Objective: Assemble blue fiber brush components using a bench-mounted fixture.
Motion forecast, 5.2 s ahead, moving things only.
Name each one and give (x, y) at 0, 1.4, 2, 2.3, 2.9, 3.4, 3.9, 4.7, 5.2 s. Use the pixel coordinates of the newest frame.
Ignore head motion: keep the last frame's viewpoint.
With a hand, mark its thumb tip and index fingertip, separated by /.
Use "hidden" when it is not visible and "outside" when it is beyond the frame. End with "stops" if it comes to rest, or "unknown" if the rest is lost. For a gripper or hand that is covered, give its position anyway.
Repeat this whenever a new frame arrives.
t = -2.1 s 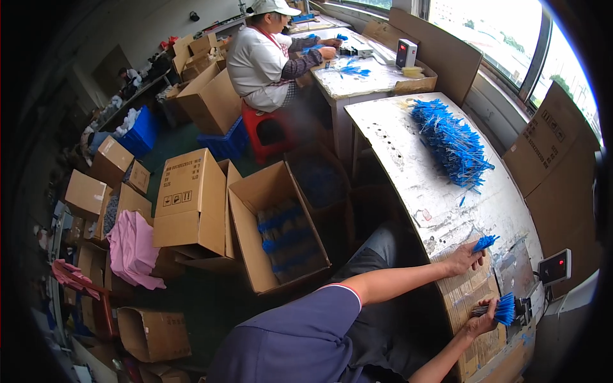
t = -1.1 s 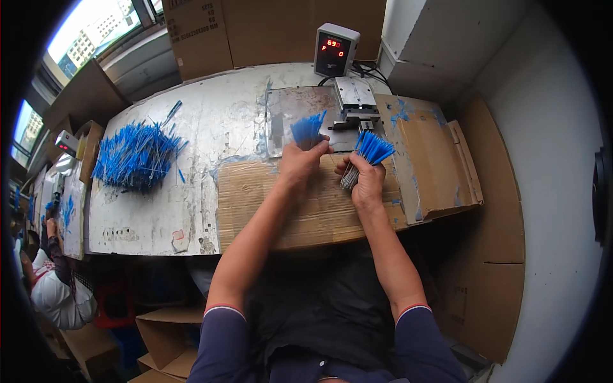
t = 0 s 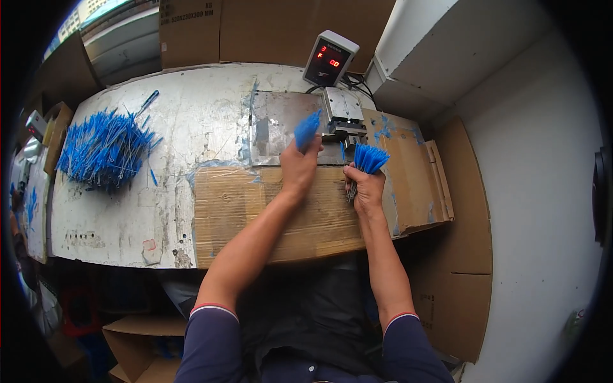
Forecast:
small bundle of blue wire brushes: (306, 135) (332, 140) (330, 135) (315, 124) (325, 132) (329, 137) (327, 129) (325, 130) (306, 121)
thick bundle of blue wire brushes: (364, 169) (367, 160) (363, 157) (363, 149) (365, 155) (366, 160) (364, 160) (354, 165) (363, 155)
left hand: (318, 139)/(317, 138) (318, 147)/(324, 138) (316, 142)/(319, 135) (309, 134)/(309, 127) (311, 140)/(315, 131) (315, 143)/(319, 136) (322, 139)/(320, 133) (328, 137)/(324, 132) (308, 125)/(301, 127)
right hand: (345, 167)/(350, 164) (354, 155)/(357, 154) (347, 158)/(350, 159) (346, 152)/(350, 154) (352, 151)/(355, 151) (354, 155)/(356, 154) (348, 158)/(351, 154) (337, 164)/(343, 159) (347, 154)/(351, 153)

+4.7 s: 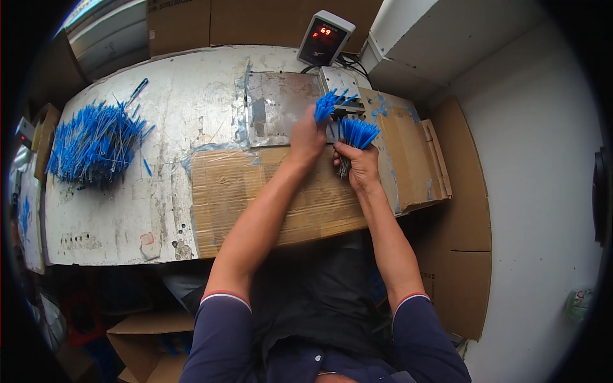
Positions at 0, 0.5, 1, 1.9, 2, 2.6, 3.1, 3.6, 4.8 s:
small bundle of blue wire brushes: (324, 109) (304, 100) (305, 103) (330, 114) (331, 116) (317, 103) (329, 112) (331, 117) (319, 103)
thick bundle of blue wire brushes: (354, 144) (362, 134) (360, 134) (364, 137) (363, 138) (362, 130) (365, 135) (364, 138) (364, 131)
left hand: (326, 116)/(323, 111) (306, 104)/(298, 106) (307, 106)/(302, 105) (314, 126)/(319, 117) (317, 125)/(320, 120) (309, 113)/(309, 107) (316, 120)/(318, 117) (319, 125)/(320, 121) (310, 114)/(311, 106)
right hand: (336, 143)/(342, 138) (346, 133)/(349, 132) (346, 132)/(349, 130) (347, 137)/(355, 136) (346, 139)/(353, 137) (343, 132)/(349, 133) (352, 130)/(353, 131) (351, 133)/(352, 132) (347, 130)/(347, 132)

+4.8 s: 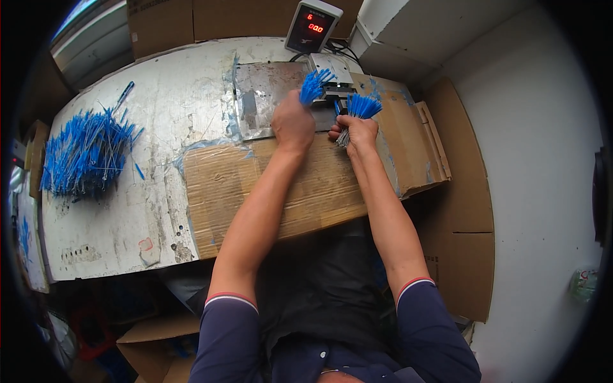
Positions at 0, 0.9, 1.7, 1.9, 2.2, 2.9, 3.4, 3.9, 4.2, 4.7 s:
small bundle of blue wire brushes: (309, 91) (318, 97) (324, 105) (319, 98) (307, 90) (318, 97) (322, 102) (317, 92) (300, 86) (310, 91)
thick bundle of blue wire brushes: (357, 117) (358, 120) (361, 127) (362, 126) (359, 119) (359, 119) (360, 125) (351, 126) (353, 126) (346, 123)
left hand: (301, 103)/(301, 95) (306, 106)/(306, 100) (308, 113)/(312, 106) (307, 112)/(308, 104) (302, 104)/(299, 96) (306, 106)/(307, 100) (307, 111)/(310, 105) (309, 104)/(307, 98) (309, 96)/(305, 92) (320, 104)/(320, 101)
right hand: (340, 117)/(341, 119) (345, 114)/(345, 116) (344, 124)/(347, 123) (345, 123)/(350, 122) (339, 118)/(346, 118) (345, 112)/(348, 115) (347, 122)/(348, 123) (337, 125)/(340, 124) (336, 122)/(338, 122) (329, 127)/(334, 121)

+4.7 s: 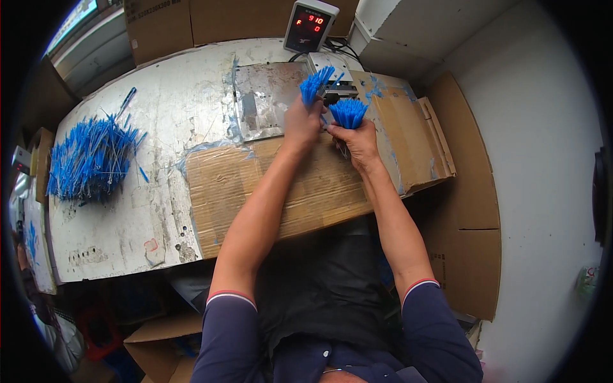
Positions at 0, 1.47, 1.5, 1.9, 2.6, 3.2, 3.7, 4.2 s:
small bundle of blue wire brushes: (309, 91) (317, 95) (317, 95) (320, 96) (308, 90) (315, 92) (321, 97) (321, 95)
thick bundle of blue wire brushes: (347, 122) (357, 115) (358, 115) (362, 120) (358, 119) (356, 112) (360, 121) (357, 120)
left hand: (320, 103)/(320, 100) (306, 105)/(303, 98) (306, 106)/(305, 100) (308, 109)/(308, 105) (303, 104)/(301, 99) (303, 104)/(304, 95) (306, 110)/(310, 101) (308, 107)/(308, 101)
right hand: (330, 126)/(334, 119) (340, 114)/(347, 112) (342, 114)/(347, 112) (344, 116)/(350, 117) (341, 123)/(343, 125) (341, 113)/(342, 115) (345, 117)/(348, 117) (345, 119)/(343, 115)

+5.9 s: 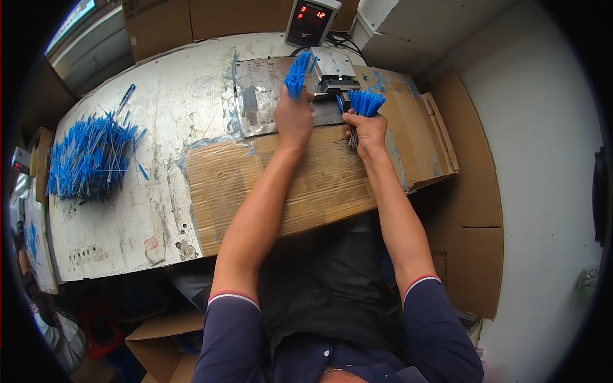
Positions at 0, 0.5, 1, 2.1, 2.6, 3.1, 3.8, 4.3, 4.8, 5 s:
small bundle of blue wire brushes: (295, 81) (301, 84) (325, 92) (308, 81) (321, 88) (302, 81) (310, 84) (305, 84) (293, 82) (292, 82)
thick bundle of blue wire brushes: (362, 114) (361, 113) (367, 116) (343, 121) (348, 122) (372, 123) (347, 119) (359, 117) (362, 110) (361, 110)
left hand: (303, 90)/(302, 89) (305, 91)/(303, 90) (311, 103)/(313, 100) (316, 92)/(316, 86) (321, 98)/(321, 89) (315, 94)/(315, 90) (325, 99)/(326, 96) (314, 95)/(314, 94) (299, 89)/(299, 89) (297, 90)/(295, 88)
right hand: (343, 115)/(350, 111) (344, 113)/(351, 110) (353, 111)/(355, 111) (331, 123)/(334, 121) (333, 124)/(337, 119) (353, 115)/(354, 114) (334, 124)/(338, 118) (342, 121)/(347, 116) (343, 111)/(349, 109) (343, 110)/(348, 108)

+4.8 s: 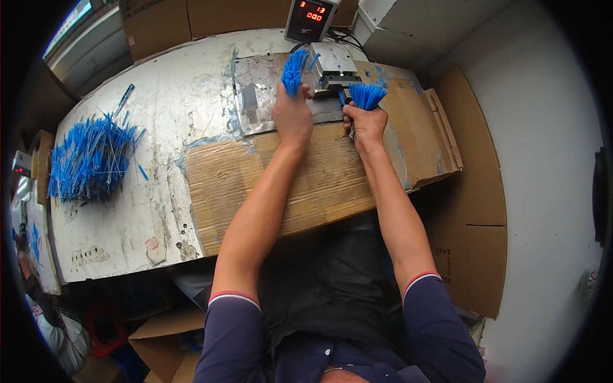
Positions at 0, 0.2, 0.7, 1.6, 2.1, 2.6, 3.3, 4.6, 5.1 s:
small bundle of blue wire brushes: (292, 79) (291, 78) (322, 88) (320, 88) (310, 82) (324, 88) (317, 83) (290, 78) (306, 81)
left hand: (298, 86)/(298, 86) (296, 87)/(294, 85) (308, 98)/(308, 93) (308, 102)/(309, 95) (303, 96)/(301, 90) (311, 101)/(313, 95) (309, 98)/(308, 93) (300, 85)/(298, 85) (301, 90)/(298, 86)

